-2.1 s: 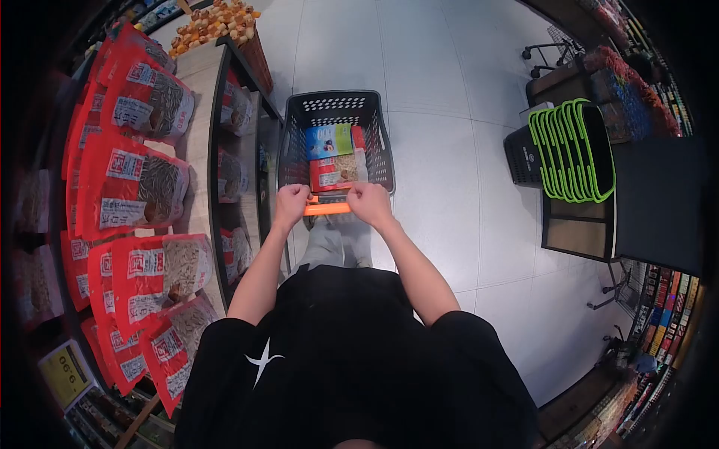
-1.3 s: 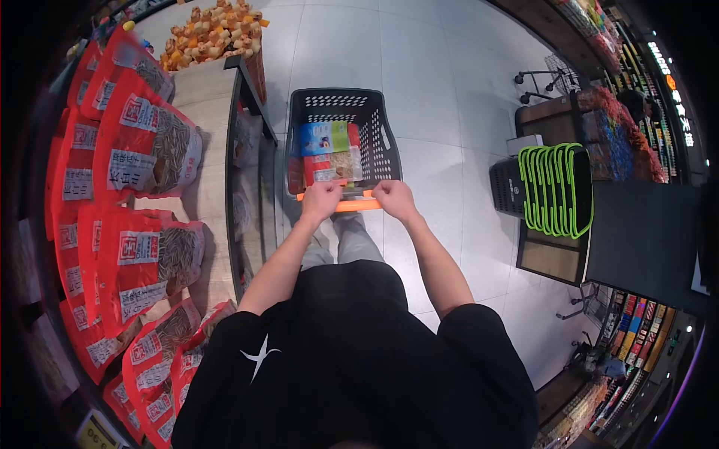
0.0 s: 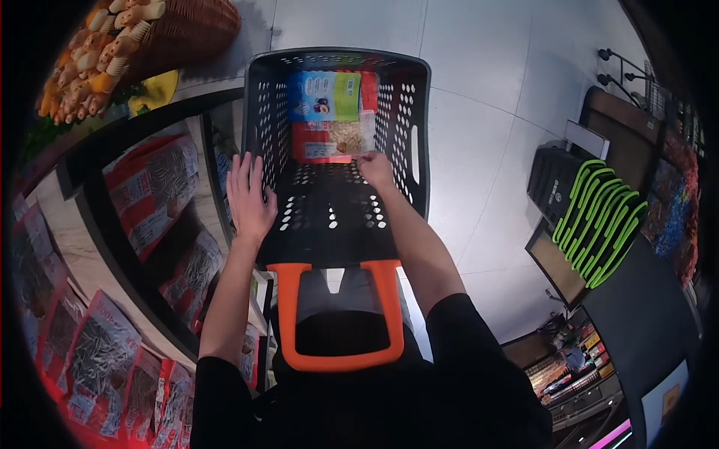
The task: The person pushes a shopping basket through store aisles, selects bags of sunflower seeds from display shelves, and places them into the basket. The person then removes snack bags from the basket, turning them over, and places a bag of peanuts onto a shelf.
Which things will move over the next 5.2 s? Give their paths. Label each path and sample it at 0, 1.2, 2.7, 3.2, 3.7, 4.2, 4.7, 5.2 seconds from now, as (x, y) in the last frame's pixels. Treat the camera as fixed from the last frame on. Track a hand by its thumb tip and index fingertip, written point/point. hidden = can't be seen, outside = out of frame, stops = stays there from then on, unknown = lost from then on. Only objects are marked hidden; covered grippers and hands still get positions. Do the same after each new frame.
black shopping basket with orange handle: (336, 157) outside stops
blue and green plum snack bag: (324, 97) (321, 167) (282, 256) (307, 258) (307, 261) (302, 261) (273, 258) (342, 244)
left hand: (263, 186)/(257, 155) (315, 161)/(313, 159) outside/(266, 445) outside outside/(281, 447) outside outside outside
right hand: (359, 158)/(361, 160) (344, 184)/(346, 186) outside outside outside outside outside outside

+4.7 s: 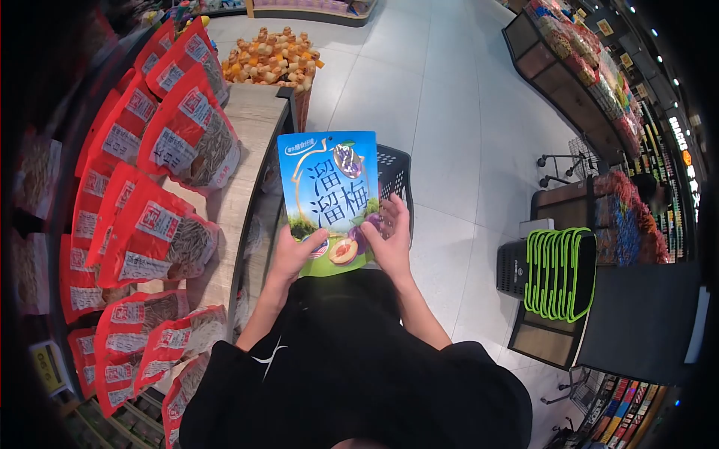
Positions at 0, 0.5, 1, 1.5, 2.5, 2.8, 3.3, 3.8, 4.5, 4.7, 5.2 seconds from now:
blue and green plum snack bag: (329, 202) (366, 197) (345, 214) (343, 216) (345, 218) (344, 218) (343, 222) (341, 224) stops
left hand: (326, 234)/(323, 215) (333, 240)/(315, 201) (322, 243)/(322, 225) (313, 250)/(314, 221) (310, 237)/(317, 222) (311, 237)/(317, 222) (309, 234)/(313, 233) (309, 236)/(316, 228) (308, 243)/(315, 227) (313, 244)/(316, 227) (315, 246)/(318, 230)
right hand: (362, 225)/(383, 198) (378, 221)/(371, 211) (372, 234)/(360, 226) (381, 238)/(360, 234) (384, 235)/(362, 234) (383, 232)/(361, 234) (382, 235)/(361, 236) stops

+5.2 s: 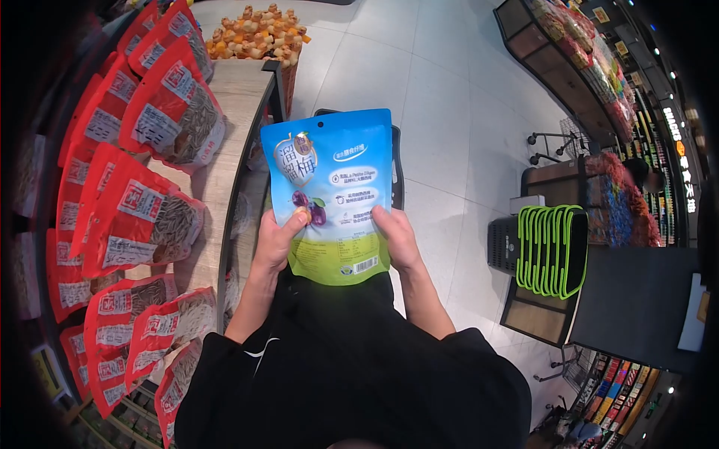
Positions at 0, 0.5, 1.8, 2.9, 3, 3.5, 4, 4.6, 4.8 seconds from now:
blue and green plum snack bag: (331, 196) (345, 202) (403, 172) (420, 159) (417, 160) (399, 166) (385, 165) (392, 163) (392, 162)
left hand: (305, 215)/(307, 199) (317, 212)/(324, 205) (378, 199)/(352, 181) (425, 207)/(402, 177) (422, 207)/(395, 177) (409, 218)/(377, 184) (408, 217)/(376, 190) (416, 214)/(386, 184) (416, 214)/(386, 184)
right hand: (377, 206)/(353, 208) (364, 235)/(361, 217) (424, 191)/(411, 185) (442, 200)/(427, 175) (440, 202)/(424, 175) (429, 206)/(408, 180) stops

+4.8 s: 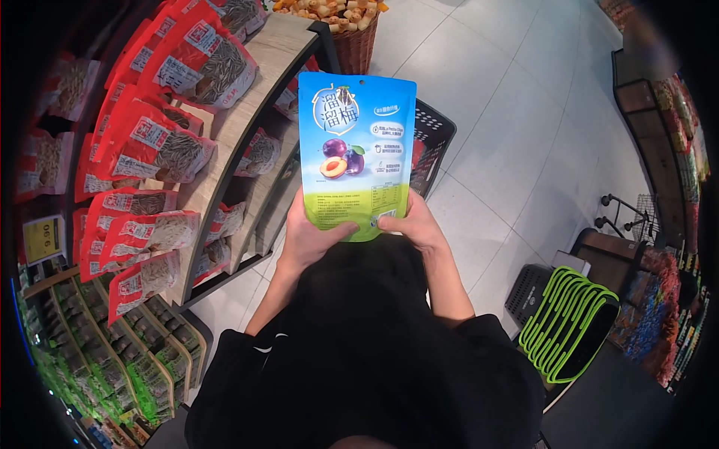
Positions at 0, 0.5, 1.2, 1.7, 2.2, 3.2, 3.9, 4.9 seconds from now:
black shopping basket with orange handle: (428, 146) (428, 146) (370, 153) (371, 167) (374, 170) (387, 149) (400, 126) (424, 135)
blue and green plum snack bag: (356, 156) (341, 153) (267, 232) (286, 216) hidden hidden hidden hidden
red bag of peanuts: hidden (385, 168) (385, 168) (385, 168) (385, 168) (385, 168) (378, 167) (357, 99)
left hand: (356, 224)/(333, 178) (336, 232)/(298, 179) (267, 245)/(261, 244) (281, 222)/(275, 225) (265, 215)/(263, 218) (338, 126)/(344, 109) (340, 124)/(347, 111) (321, 114)/(331, 99)
right hand: (378, 221)/(377, 187) (336, 219)/(344, 179) (320, 206)/(322, 181) (328, 201)/(331, 182) (330, 204)/(343, 187) (370, 162)/(371, 158) (401, 165)/(409, 170) (372, 154)/(364, 149)

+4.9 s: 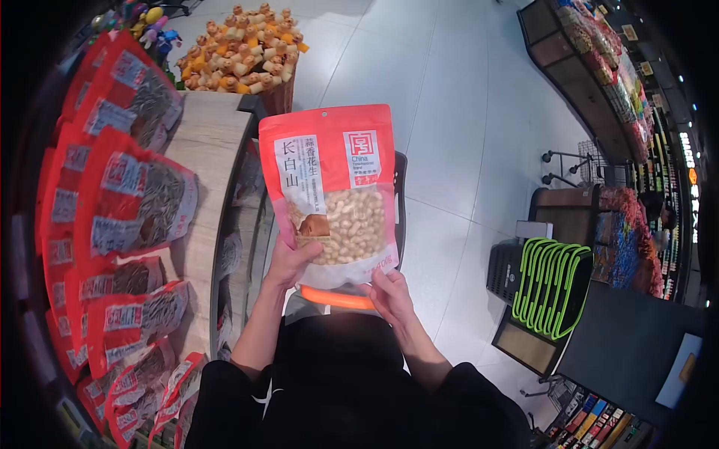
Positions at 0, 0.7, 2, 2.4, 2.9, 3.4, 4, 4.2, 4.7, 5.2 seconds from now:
black shopping basket with orange handle: (399, 191) (399, 191) (399, 191) (399, 191) (399, 191) (399, 191) (399, 191) (399, 191) (352, 185) (371, 184)
red bag of peanuts: (333, 196) (278, 302) (395, 171) (273, 171) (224, 171) hidden hidden hidden hidden hidden
left hand: (319, 247)/(312, 213) (258, 351)/(258, 312) (384, 254)/(344, 210) (331, 241)/(299, 216) (218, 269)/(196, 227) unknown
right hand: (381, 268)/(368, 261) (321, 358)/(311, 314) (428, 188)/(391, 175) (366, 233)/(376, 173) (318, 254)/(291, 210) (243, 197)/(245, 160) (305, 213)/(308, 195) (307, 220)/(309, 204) (348, 239)/(349, 231) (392, 245)/(388, 241)

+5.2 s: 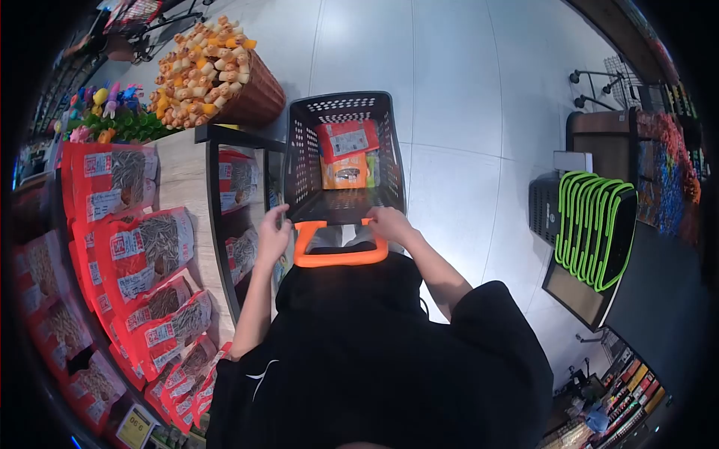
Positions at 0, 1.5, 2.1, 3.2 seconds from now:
black shopping basket with orange handle: (345, 161) (352, 172) stops
red bag of sunflower seeds: (348, 140) (346, 137) (345, 134) (342, 127)
left hand: (284, 221)/(286, 207) (287, 161)/(291, 143) stops
right hand: (372, 222)/(371, 217) (365, 143)/(366, 144) (359, 145)/(359, 145) (360, 134)/(360, 137)

